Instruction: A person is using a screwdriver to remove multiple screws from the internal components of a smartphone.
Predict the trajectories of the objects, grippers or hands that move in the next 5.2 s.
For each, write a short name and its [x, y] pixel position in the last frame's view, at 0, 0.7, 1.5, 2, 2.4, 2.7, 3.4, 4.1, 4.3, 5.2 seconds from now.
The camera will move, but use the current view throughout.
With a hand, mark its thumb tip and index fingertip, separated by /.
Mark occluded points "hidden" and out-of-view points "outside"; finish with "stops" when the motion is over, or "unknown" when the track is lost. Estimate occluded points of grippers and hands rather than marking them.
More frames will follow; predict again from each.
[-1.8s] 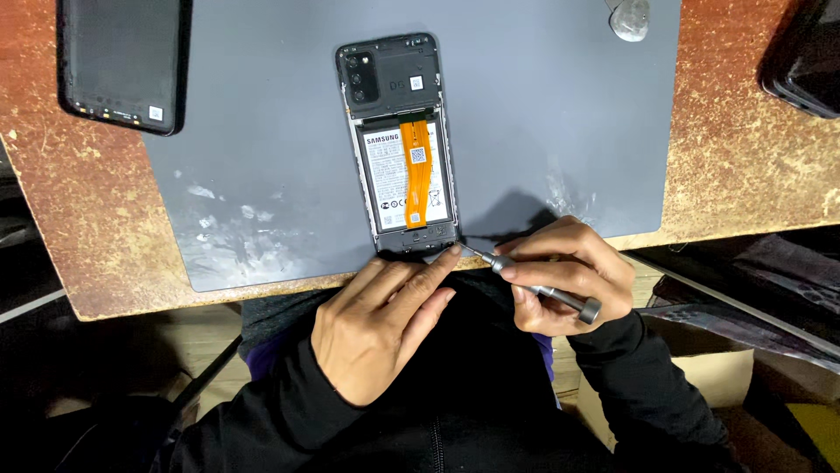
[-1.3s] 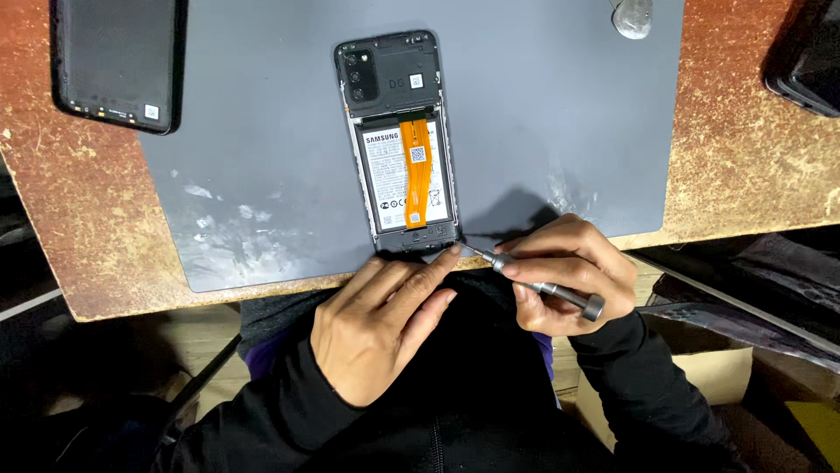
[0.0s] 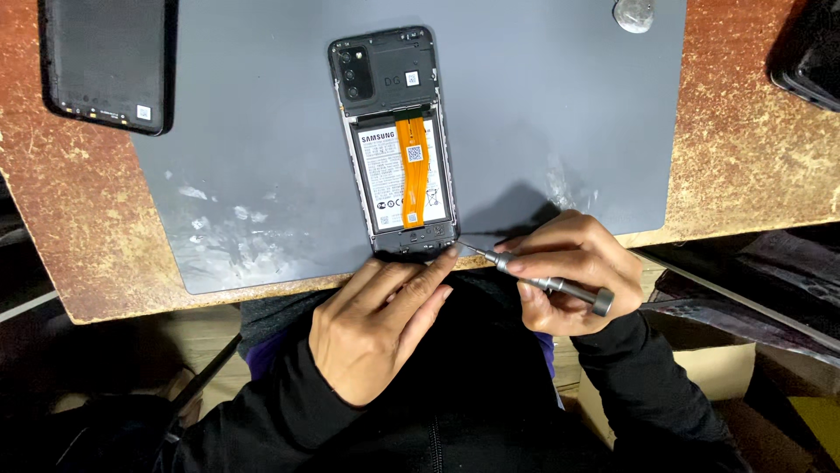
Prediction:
silver precision screwdriver: [538, 277] [536, 270] [537, 270] [539, 267] [536, 266] [534, 270] [513, 264] [502, 280] stops
left hand: [445, 286]/[454, 249] [446, 287]/[451, 248] [447, 290]/[452, 249] [446, 289]/[452, 248] [446, 289]/[452, 248] [445, 290]/[451, 248] [437, 300]/[432, 281] [462, 268]/[454, 247] [460, 259]/[449, 252] [463, 279]/[457, 255]
right hand: [524, 279]/[513, 266] [521, 272]/[513, 254] [518, 269]/[513, 252] [522, 267]/[520, 249] [518, 263]/[520, 249] [516, 266]/[515, 250] [463, 258]/[511, 239] [457, 287]/[473, 261] [442, 282]/[483, 265] [449, 287]/[495, 253]

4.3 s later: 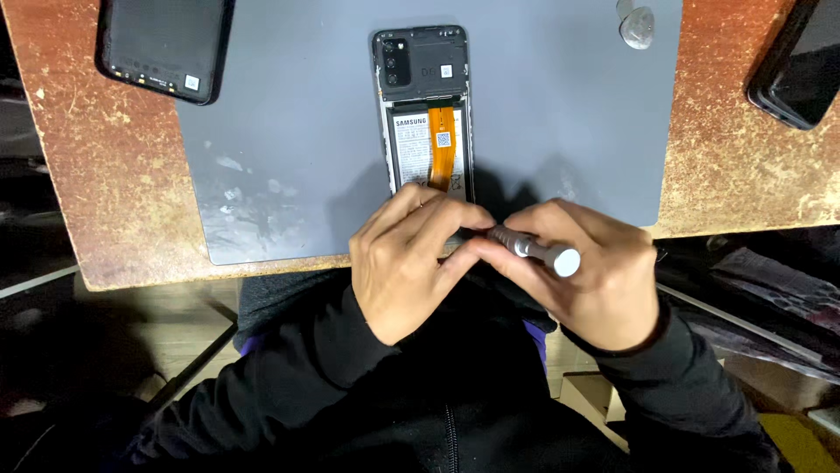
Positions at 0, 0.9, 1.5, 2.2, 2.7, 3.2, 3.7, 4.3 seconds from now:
left hand: [491, 228]/[481, 222] [499, 241]/[490, 224] [505, 246]/[494, 220] [497, 241]/[489, 223] [501, 245]/[501, 205] [497, 235]/[501, 207] stops
right hand: [473, 250]/[513, 233] [479, 255]/[525, 222] [489, 270]/[505, 234] [487, 260]/[527, 227] [487, 261]/[508, 226] [483, 256]/[517, 241] [482, 255]/[521, 222] [478, 258]/[505, 234]

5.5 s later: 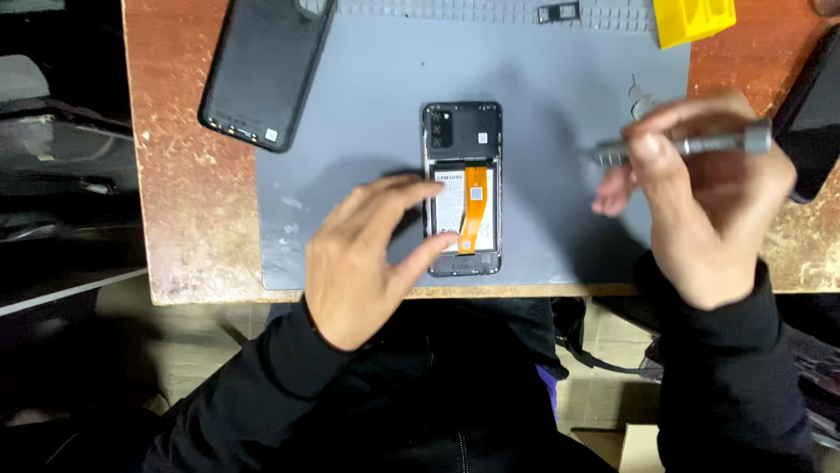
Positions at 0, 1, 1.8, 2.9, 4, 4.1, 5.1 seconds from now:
silver precision screwdriver: [672, 147] [495, 20] [504, 23] [527, 36] [572, 59] stops
left hand: [458, 242]/[438, 192] [422, 160]/[407, 121] stops
right hand: [638, 136]/[638, 134] [480, 32]/[477, 23] [489, 32]/[483, 20] [512, 33]/[507, 38] [560, 53]/[556, 63] [559, 53]/[555, 62] [551, 56]/[552, 62]

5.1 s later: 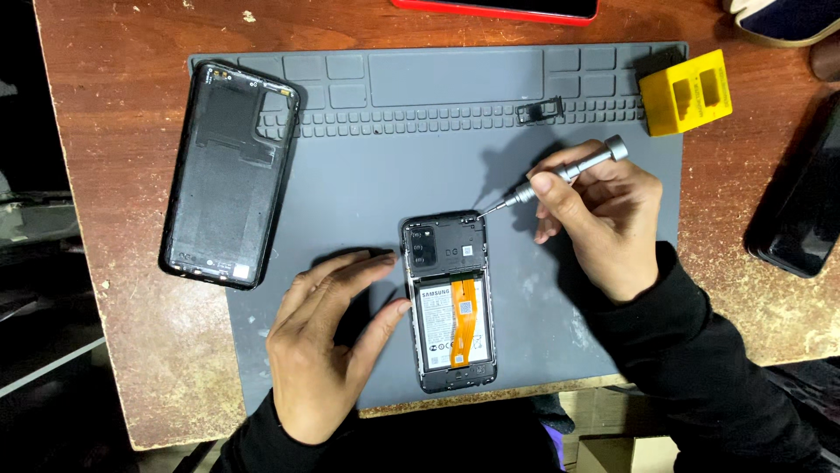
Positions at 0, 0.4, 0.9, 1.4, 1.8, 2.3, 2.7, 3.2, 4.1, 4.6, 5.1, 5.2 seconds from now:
silver precision screwdriver: [555, 179] [557, 185] [561, 189] [562, 196] [562, 213] [561, 219] [561, 223] [559, 240] [554, 265] stops
right hand: [535, 178]/[537, 178] [537, 188]/[537, 183] [540, 190]/[539, 187] [538, 199]/[540, 191] [539, 213]/[584, 184] [533, 219]/[542, 211] [530, 221]/[538, 213] [527, 238]/[534, 227] [528, 265]/[539, 249] stops

